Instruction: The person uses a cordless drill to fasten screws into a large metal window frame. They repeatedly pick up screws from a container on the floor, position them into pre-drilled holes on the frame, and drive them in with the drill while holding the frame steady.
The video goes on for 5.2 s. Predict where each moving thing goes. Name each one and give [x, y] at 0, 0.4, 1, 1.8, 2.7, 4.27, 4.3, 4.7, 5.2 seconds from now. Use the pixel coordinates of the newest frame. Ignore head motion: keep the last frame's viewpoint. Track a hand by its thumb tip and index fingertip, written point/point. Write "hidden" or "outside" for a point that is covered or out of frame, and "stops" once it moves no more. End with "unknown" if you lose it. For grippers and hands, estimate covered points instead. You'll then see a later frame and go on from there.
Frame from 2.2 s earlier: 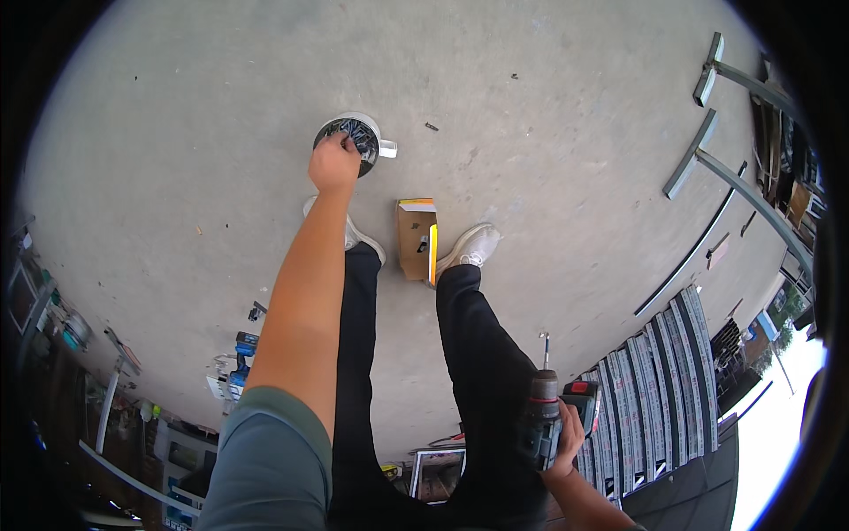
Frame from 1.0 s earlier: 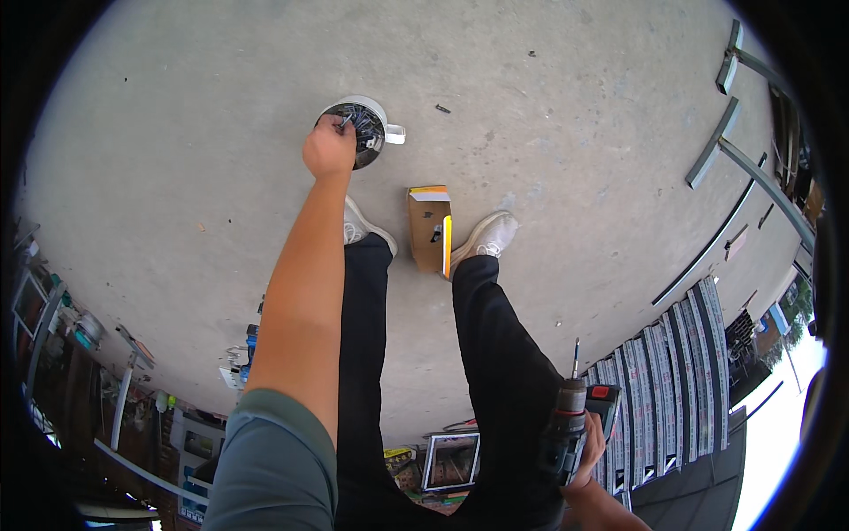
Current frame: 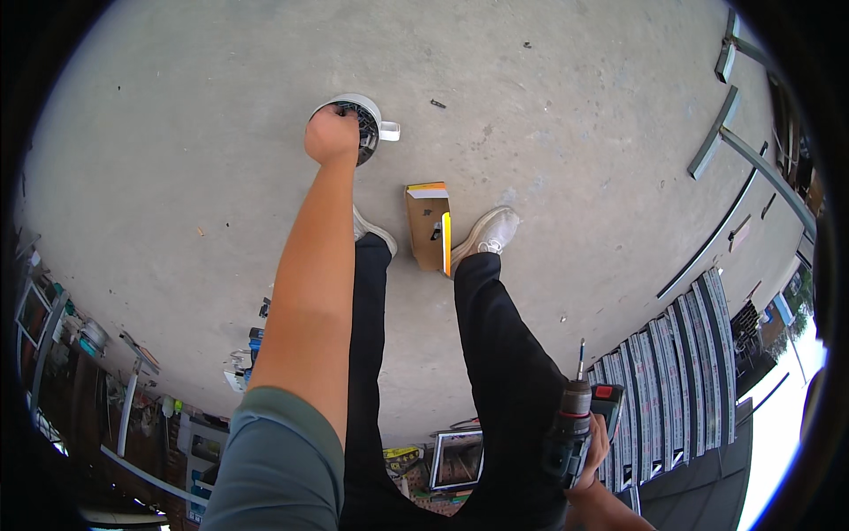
blue cordless drill: [572, 430] [571, 430] [541, 424] [538, 431] [554, 444] [522, 466] [521, 484] hidden hidden
handful of small screws: [341, 113] [333, 124] [358, 240] [336, 158] hidden [313, 447] [307, 474] outside hidden
left hand: [350, 114]/[340, 113] [349, 113]/[344, 115] [356, 233]/[360, 228] [338, 164]/[334, 163] [334, 149]/[336, 148] [326, 444]/[342, 443] [308, 470]/[326, 467] unknown
right hand: [561, 433]/[583, 408] [561, 432]/[581, 406] [542, 433]/[558, 401] [533, 436]/[553, 408] [544, 439]/[568, 411] [537, 475]/[542, 452] [536, 490]/[541, 473] unknown

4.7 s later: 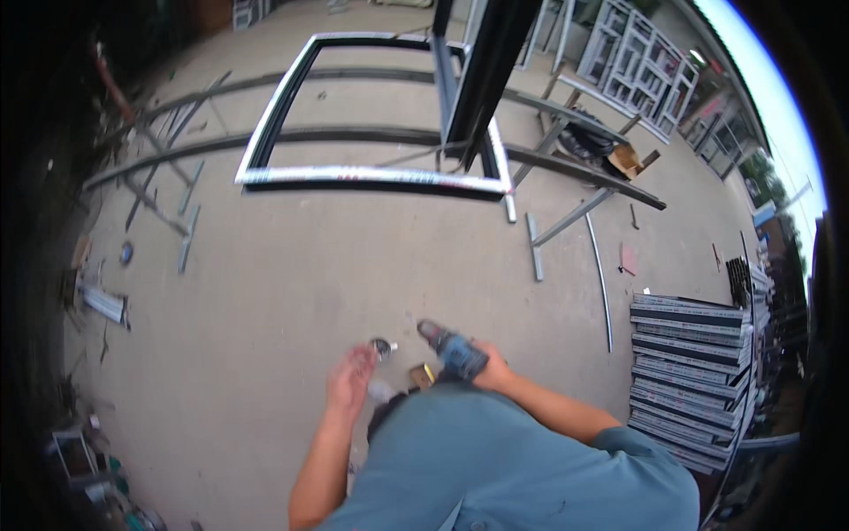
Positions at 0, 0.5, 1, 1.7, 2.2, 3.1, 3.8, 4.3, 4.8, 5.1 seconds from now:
blue cordless drill: [458, 353] [473, 345] [465, 275] [481, 245] [479, 221] [468, 222] [464, 215] stops
handful of small screws: [377, 375] [353, 332] [363, 263] [406, 182] hidden hidden hidden hidden hidden hidden
left hand: [359, 362]/[363, 347] [349, 321]/[349, 309] [362, 248]/[356, 252] [401, 170]/[403, 180] [452, 59]/[452, 70] [525, 40]/[509, 84] [524, 41]/[500, 81] stops
right hand: [454, 369]/[453, 352] [464, 361]/[463, 349] [463, 291]/[454, 276] [467, 250]/[467, 237] [453, 213]/[462, 205] [450, 215]/[457, 206] [447, 205]/[459, 202] [450, 206]/[460, 202] stops

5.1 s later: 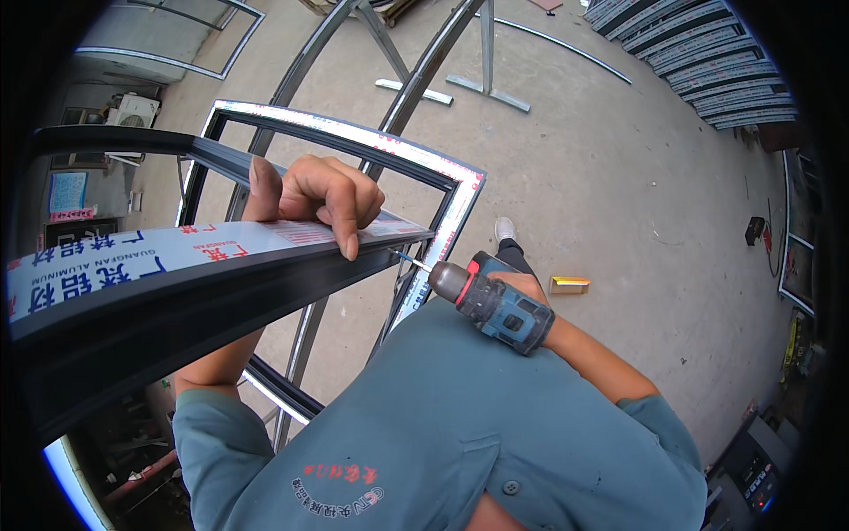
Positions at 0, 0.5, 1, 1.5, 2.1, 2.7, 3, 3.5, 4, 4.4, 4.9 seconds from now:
blue cordless drill: [499, 308] [490, 298] [498, 283] [549, 273] [552, 286] [555, 299] [557, 306] [568, 255] [570, 264] [576, 269] [579, 273]
handful of small screws: hidden hidden hidden hidden hidden [354, 262] [355, 277] [390, 314] [461, 309] [471, 304] [473, 306]
left hand: [227, 156]/[345, 258] [229, 157]/[346, 258] [263, 145]/[368, 221] [368, 212]/[389, 228] [426, 284]/[389, 254] [367, 259]/[365, 242] [336, 265]/[357, 247] [365, 302]/[374, 276] [437, 293]/[448, 291] [457, 295]/[460, 278] [454, 295]/[464, 291]
right hand: [482, 313]/[483, 299] [477, 307]/[473, 289] [479, 292]/[473, 284] [511, 286]/[510, 264] [551, 322]/[559, 297] [543, 319]/[551, 288] [530, 300]/[530, 265] [533, 279]/[532, 265] [555, 295]/[551, 278] [566, 302]/[560, 286] [568, 305]/[563, 288]

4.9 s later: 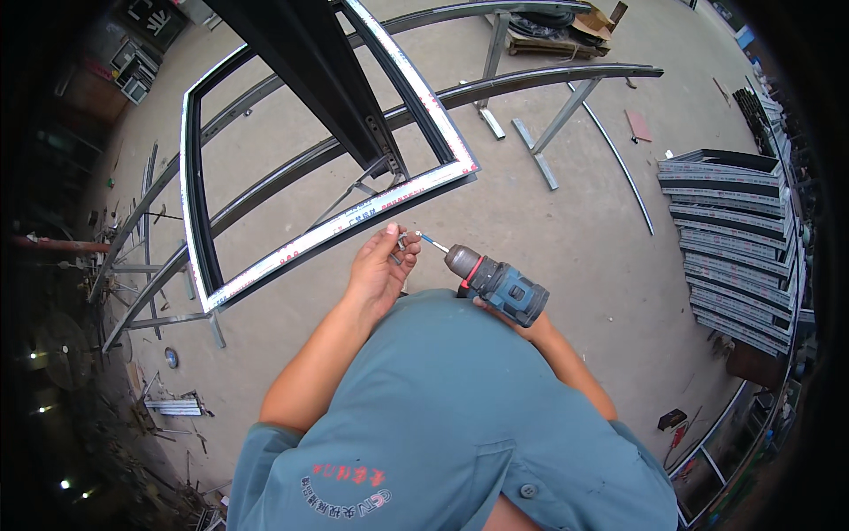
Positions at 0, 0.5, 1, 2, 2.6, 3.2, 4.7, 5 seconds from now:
blue cordless drill: [503, 287] [501, 287] [498, 287] [451, 291] [411, 255] [407, 240] stops
handful of small screws: [399, 247] [402, 254] [400, 261] [369, 246] hidden hidden hidden hidden
left hand: [392, 226]/[402, 231] [404, 234]/[413, 227] [402, 234]/[412, 240] [378, 219]/[388, 230] [325, 73]/[341, 94] [414, 61]/[408, 128] [405, 68]/[377, 116] [405, 68]/[374, 115]
right hand: [476, 306]/[481, 290] [474, 306]/[479, 291] [475, 307]/[476, 291] [454, 301]/[455, 286] [395, 271]/[405, 258] [387, 253]/[401, 241] [397, 252]/[412, 245] [399, 248]/[412, 239]

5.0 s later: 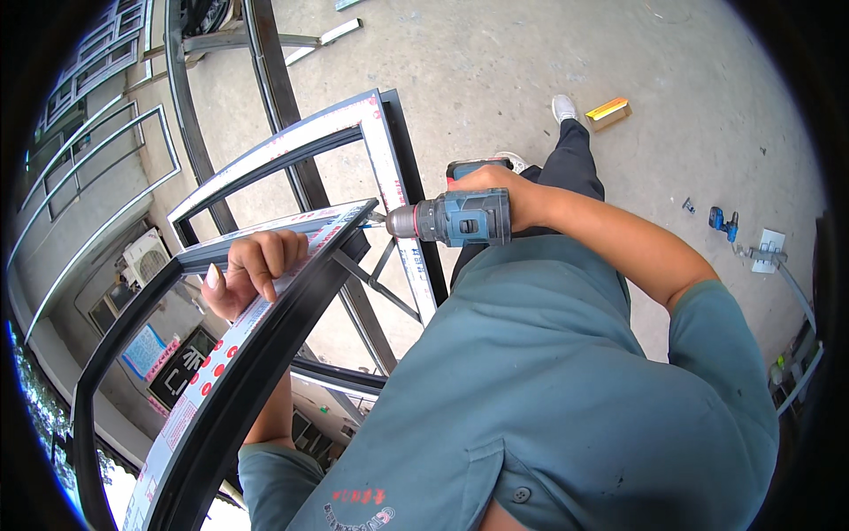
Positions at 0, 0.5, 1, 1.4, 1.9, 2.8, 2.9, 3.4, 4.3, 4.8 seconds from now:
blue cordless drill: [459, 218] [456, 213] [458, 217] [458, 214] [457, 218] [516, 208] [525, 208] [531, 220] [544, 221] [546, 195]
handful of small screws: hidden hidden hidden hidden hidden hidden hidden hidden [422, 320] [402, 318]
left hand: [200, 276]/[271, 300] [201, 274]/[271, 298] [203, 275]/[268, 300] [201, 273]/[269, 298] [203, 271]/[269, 296] [295, 296]/[295, 281] [346, 308]/[342, 291] [393, 294]/[395, 281] [369, 331]/[406, 302] [362, 318]/[387, 292]
right hand: [469, 230]/[462, 211] [470, 228]/[459, 210] [469, 231]/[457, 213] [472, 231]/[456, 211] [468, 235]/[457, 216] [524, 221]/[513, 205] [536, 224]/[518, 207] [543, 240]/[520, 229] [547, 241]/[526, 230] [537, 243]/[523, 215]

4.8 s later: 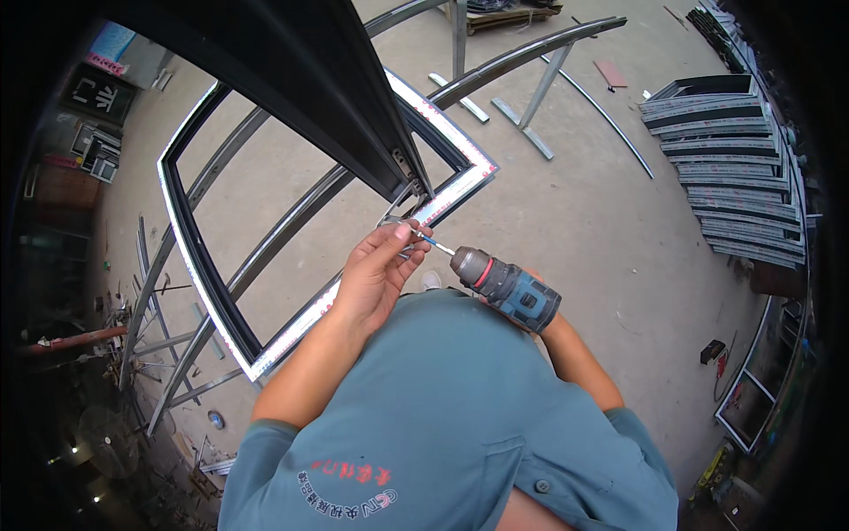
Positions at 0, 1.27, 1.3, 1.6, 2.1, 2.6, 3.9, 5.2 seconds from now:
blue cordless drill: [511, 289] [519, 295] [518, 295] [513, 299] [509, 301] [502, 303] [503, 286] [479, 272]
handful of small screws: [405, 250] [417, 225] [417, 224] [411, 220] [412, 213] [410, 199] hidden hidden
left hand: [392, 221]/[415, 230] [419, 222]/[426, 222] [418, 222]/[426, 222] [414, 218]/[420, 219] [412, 212]/[419, 214] [400, 195]/[404, 198] [373, 207]/[382, 213] [335, 58]/[372, 94]
right hand: [481, 305]/[487, 287] [506, 310]/[507, 297] [506, 310]/[507, 297] [501, 311]/[502, 298] [496, 313]/[499, 300] [496, 311]/[501, 300] [480, 294]/[482, 282] [458, 276]/[463, 260]

